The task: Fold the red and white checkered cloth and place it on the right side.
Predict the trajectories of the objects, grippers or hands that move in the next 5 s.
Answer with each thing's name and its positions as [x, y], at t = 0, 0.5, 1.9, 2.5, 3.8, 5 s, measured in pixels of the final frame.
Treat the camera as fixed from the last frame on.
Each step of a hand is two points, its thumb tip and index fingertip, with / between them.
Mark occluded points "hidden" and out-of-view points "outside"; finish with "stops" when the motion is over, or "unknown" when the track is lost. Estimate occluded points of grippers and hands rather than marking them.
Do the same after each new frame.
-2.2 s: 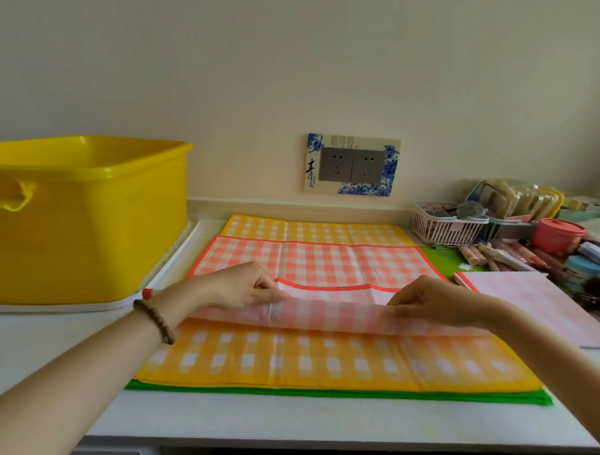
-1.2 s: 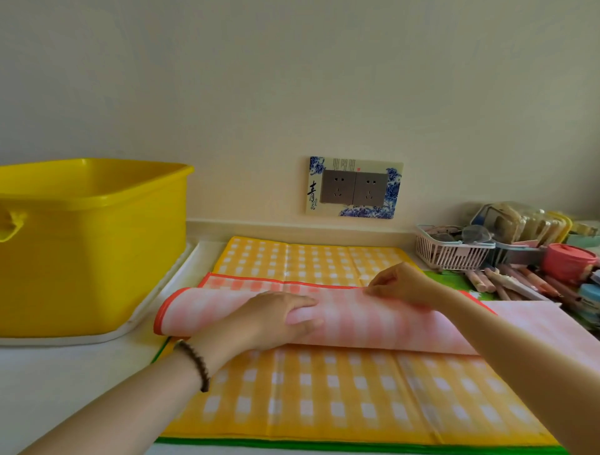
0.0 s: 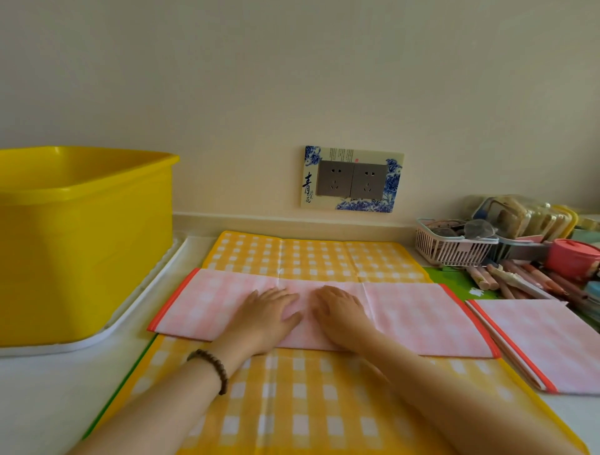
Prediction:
red and white checkered cloth: [309, 312] [320, 313] [313, 313] [319, 312] [332, 315] [333, 325]
left hand: [304, 310]/[300, 288] [313, 319]/[299, 290] [242, 322]/[245, 294] [297, 307]/[285, 281] [315, 329]/[287, 316] [291, 454]/[303, 342]
right hand: [318, 300]/[315, 289] [385, 313]/[389, 293] [308, 316]/[313, 292] [367, 323]/[361, 308] [355, 289]/[360, 268] [399, 382]/[373, 364]

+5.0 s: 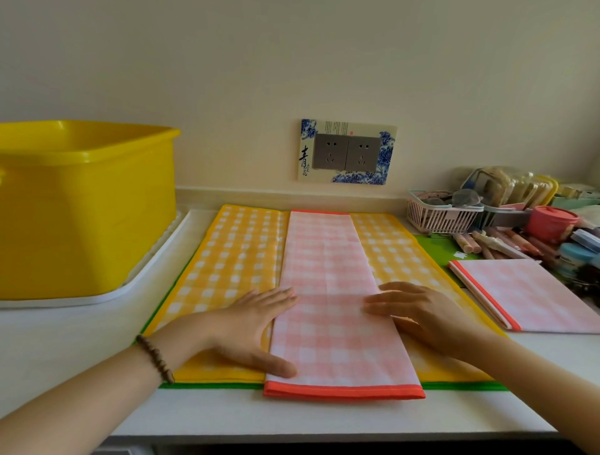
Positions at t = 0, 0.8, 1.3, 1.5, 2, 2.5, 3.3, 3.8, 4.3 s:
red and white checkered cloth: [328, 280] [329, 255] [324, 251] [324, 250] [325, 250] [326, 250] [330, 280] [333, 297] [343, 264]
left hand: [293, 375]/[302, 294] [283, 253]/[283, 255] [313, 308]/[314, 280] [314, 312]/[313, 282] [315, 314]/[312, 283] [318, 323]/[311, 283] [269, 298]/[317, 285] [300, 344]/[323, 304] [308, 283]/[293, 303]
right hand: [385, 324]/[363, 311] [369, 269]/[370, 279] [354, 272]/[351, 256] [326, 302]/[311, 282] [358, 306]/[337, 287] [369, 298]/[355, 273] [388, 336]/[373, 314] [380, 340]/[353, 307] [370, 277]/[376, 295]

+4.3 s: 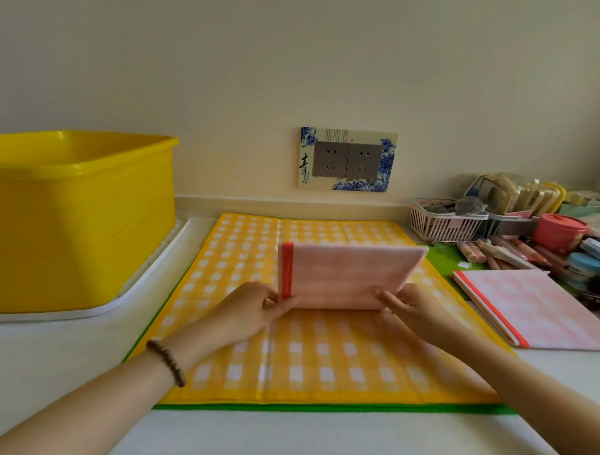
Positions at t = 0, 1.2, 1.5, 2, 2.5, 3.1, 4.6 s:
red and white checkered cloth: [342, 276] [322, 274] [319, 274] [324, 275] [320, 275] [326, 276] [469, 246]
left hand: [304, 297]/[290, 317] [304, 276]/[301, 258] [306, 278]/[301, 259] [302, 254]/[301, 243] [303, 258]/[302, 245] [303, 259]/[301, 245] [398, 244]/[399, 248]
right hand: [369, 290]/[376, 309] [321, 263]/[319, 250] [317, 271]/[322, 255] [334, 273]/[351, 254] [307, 258]/[305, 244] [338, 262]/[354, 247] [487, 235]/[477, 233]

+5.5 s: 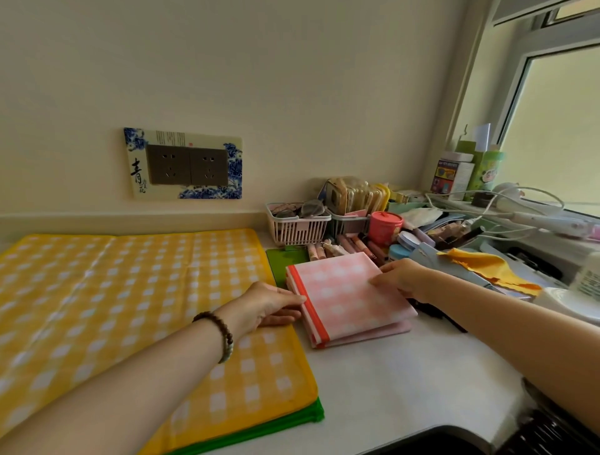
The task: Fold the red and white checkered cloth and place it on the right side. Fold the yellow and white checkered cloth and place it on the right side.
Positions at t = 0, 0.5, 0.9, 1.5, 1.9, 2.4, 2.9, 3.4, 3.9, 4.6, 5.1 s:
yellow and white checkered cloth: [131, 305] [131, 305] [131, 305] [131, 305] [131, 305] [131, 305] [132, 314] [139, 313] [163, 295] [164, 296] [156, 293]
left hand: [308, 299]/[303, 301] [307, 301]/[299, 301] [305, 298]/[295, 300] [199, 299]/[192, 285] [35, 388]/[78, 336] outside/[23, 404] outside outside [57, 292]/[75, 277] [95, 331]/[102, 299] [94, 332]/[97, 298]
right hand: [365, 281]/[372, 277] [366, 287]/[377, 283] [371, 283]/[379, 282] [257, 278]/[262, 268] [128, 350]/[140, 330] outside/[42, 413] [74, 453]/[70, 434] [145, 344]/[145, 354] [177, 279]/[181, 278] [158, 284]/[160, 277] [112, 309]/[125, 290]

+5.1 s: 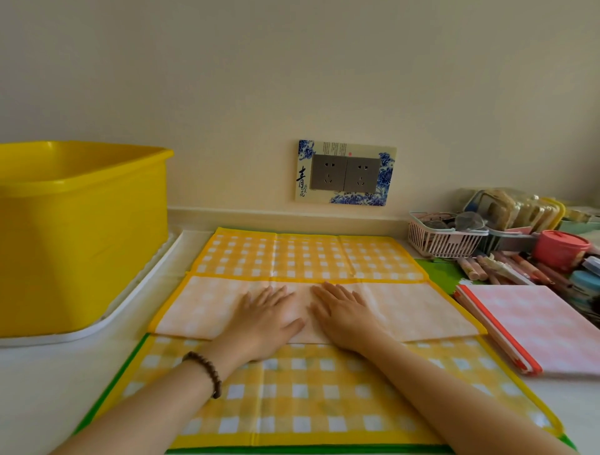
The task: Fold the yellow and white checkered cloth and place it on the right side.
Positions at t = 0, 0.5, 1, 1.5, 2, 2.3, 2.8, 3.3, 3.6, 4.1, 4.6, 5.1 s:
yellow and white checkered cloth: [307, 286] [310, 286] [308, 286] [311, 286] [312, 286] [312, 286] [311, 286] [316, 290] [320, 318] [317, 302] [311, 308] [309, 307]
left hand: [306, 316]/[295, 287] [306, 318]/[296, 288] [309, 319]/[297, 289] [276, 326]/[276, 291] [269, 328]/[263, 292] [279, 342]/[286, 316] [275, 329]/[281, 319] [268, 307]/[257, 330] [264, 320]/[252, 343] [286, 282]/[287, 263] [294, 311]/[286, 287] [291, 315]/[285, 289]
right hand: [312, 299]/[312, 282] [400, 302]/[404, 285] [315, 307]/[315, 286] [314, 310]/[314, 288] [314, 311]/[314, 288] [315, 310]/[315, 287] [325, 342]/[313, 313] [377, 325]/[372, 334] [398, 330]/[398, 344] [363, 288]/[364, 288] [350, 283]/[350, 282] [331, 276]/[330, 265]

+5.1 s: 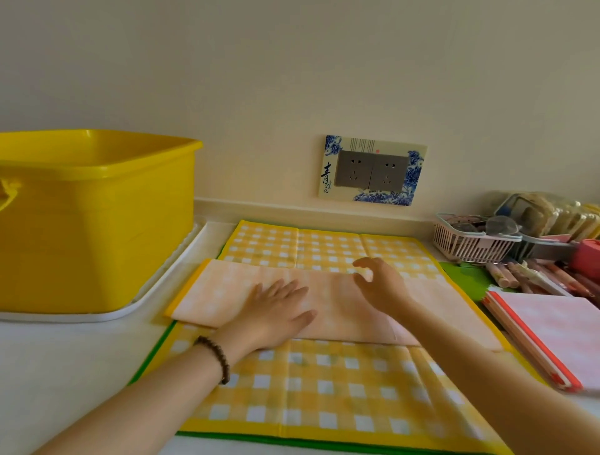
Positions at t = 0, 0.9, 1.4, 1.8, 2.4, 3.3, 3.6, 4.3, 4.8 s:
yellow and white checkered cloth: [328, 304] [333, 306] [333, 305] [331, 304] [334, 306] [331, 296] [332, 311] [339, 320] [336, 307]
left hand: [314, 310]/[308, 284] [331, 334]/[308, 284] [333, 334]/[309, 284] [327, 333]/[309, 286] [270, 325]/[266, 283] [332, 293]/[319, 266] [332, 299]/[318, 279] [331, 285]/[311, 292] [317, 287]/[292, 273]
right hand: [355, 274]/[353, 263] [396, 303]/[401, 286] [369, 308]/[372, 284] [332, 321]/[334, 293] [332, 322]/[333, 293] [410, 326]/[399, 314] [384, 285]/[379, 279] [379, 311]/[381, 285] [351, 333]/[348, 303]

